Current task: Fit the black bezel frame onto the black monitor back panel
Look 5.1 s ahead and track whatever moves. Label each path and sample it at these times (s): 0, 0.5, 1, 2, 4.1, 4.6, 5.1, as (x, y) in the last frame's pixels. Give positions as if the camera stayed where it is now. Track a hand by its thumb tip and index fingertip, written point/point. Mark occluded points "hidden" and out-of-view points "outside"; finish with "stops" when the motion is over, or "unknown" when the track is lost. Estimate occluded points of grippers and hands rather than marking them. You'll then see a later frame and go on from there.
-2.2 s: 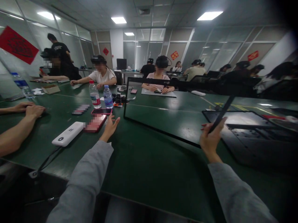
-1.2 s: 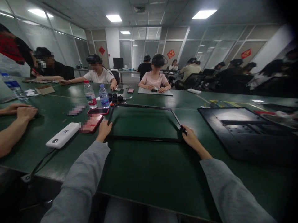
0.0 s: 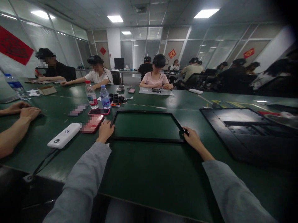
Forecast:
black bezel frame: (145, 126) (146, 125) (151, 109) (148, 111) (148, 105) (145, 95) (150, 95)
black monitor back panel: (251, 132) (251, 132) (251, 132) (251, 132) hidden hidden (165, 119)
left hand: (144, 124)/(143, 123) (143, 124)/(142, 122) (141, 115)/(137, 107) (143, 120)/(141, 112) (154, 123)/(149, 123) (151, 119)/(148, 120) (152, 120)/(147, 120)
right hand: (217, 133)/(213, 127) (217, 133)/(215, 126) (220, 127)/(220, 124) (218, 129)/(220, 124) unknown

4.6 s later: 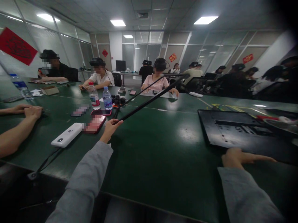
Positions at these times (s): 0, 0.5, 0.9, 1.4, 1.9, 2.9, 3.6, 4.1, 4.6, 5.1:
black bezel frame: (148, 97) (153, 96) (156, 105) (152, 121) (149, 121) (150, 119) stops
black monitor back panel: hidden (167, 120) (152, 121) stops
left hand: (154, 120)/(150, 121) (155, 120)/(150, 120) (154, 123)/(150, 122) (157, 132)/(153, 128) (147, 122)/(143, 117) (146, 122)/(145, 119) (146, 122)/(144, 119) (146, 122)/(143, 120) (146, 120)/(142, 117) (156, 125)/(154, 117)

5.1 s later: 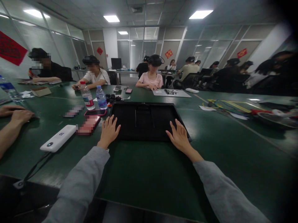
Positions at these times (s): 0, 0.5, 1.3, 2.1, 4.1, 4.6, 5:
black monitor back panel: (145, 121) (145, 121) (145, 121) (143, 121) hidden (246, 131) (246, 131)
left hand: (150, 125)/(148, 117) (146, 121)/(144, 113) (146, 121)/(143, 113) (139, 121)/(138, 118) (142, 122)/(143, 120) (142, 123)/(143, 120) (140, 120)/(140, 118)
right hand: (199, 131)/(202, 120) (206, 127)/(213, 116) (209, 127)/(217, 116) (213, 128)/(216, 122) unknown

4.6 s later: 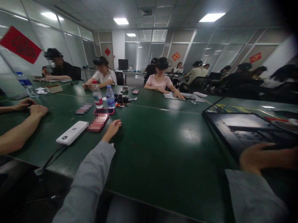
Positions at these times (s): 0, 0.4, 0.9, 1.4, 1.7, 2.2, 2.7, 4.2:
black bezel frame: hidden hidden (158, 120) (151, 121) (150, 123) (150, 125) (150, 124) (152, 126)
left hand: (151, 121)/(151, 119) (150, 118)/(150, 117) (148, 117)/(149, 117) (146, 122)/(146, 122) (149, 123)/(148, 124) (149, 125)/(146, 123) (148, 123)/(148, 120) (148, 125)/(149, 123)

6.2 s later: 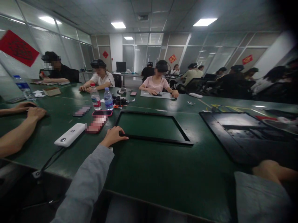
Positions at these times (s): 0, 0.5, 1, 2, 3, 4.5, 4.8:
black bezel frame: (150, 127) (155, 116) (156, 101) (154, 121) (155, 122) (149, 124) (149, 124)
black monitor back panel: hidden hidden (179, 121) (154, 122) (155, 123) (149, 124) (149, 124)
left hand: (159, 138)/(154, 134) (160, 131)/(154, 130) (158, 126)/(153, 126) (160, 134)/(155, 131) (161, 135)/(156, 131) (143, 121)/(142, 120) (144, 122)/(142, 122)

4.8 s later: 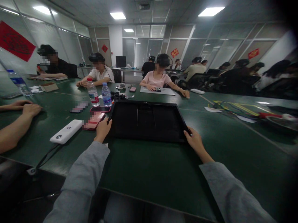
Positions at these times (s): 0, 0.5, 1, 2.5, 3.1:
left hand: (141, 119)/(140, 118) (141, 119)/(140, 119) (142, 120)/(140, 118) (156, 124)/(156, 117) (147, 118)/(147, 113)
right hand: (217, 130)/(217, 125) (217, 130)/(218, 125) (219, 130)/(219, 126) (205, 130)/(203, 123) (218, 128)/(218, 121)

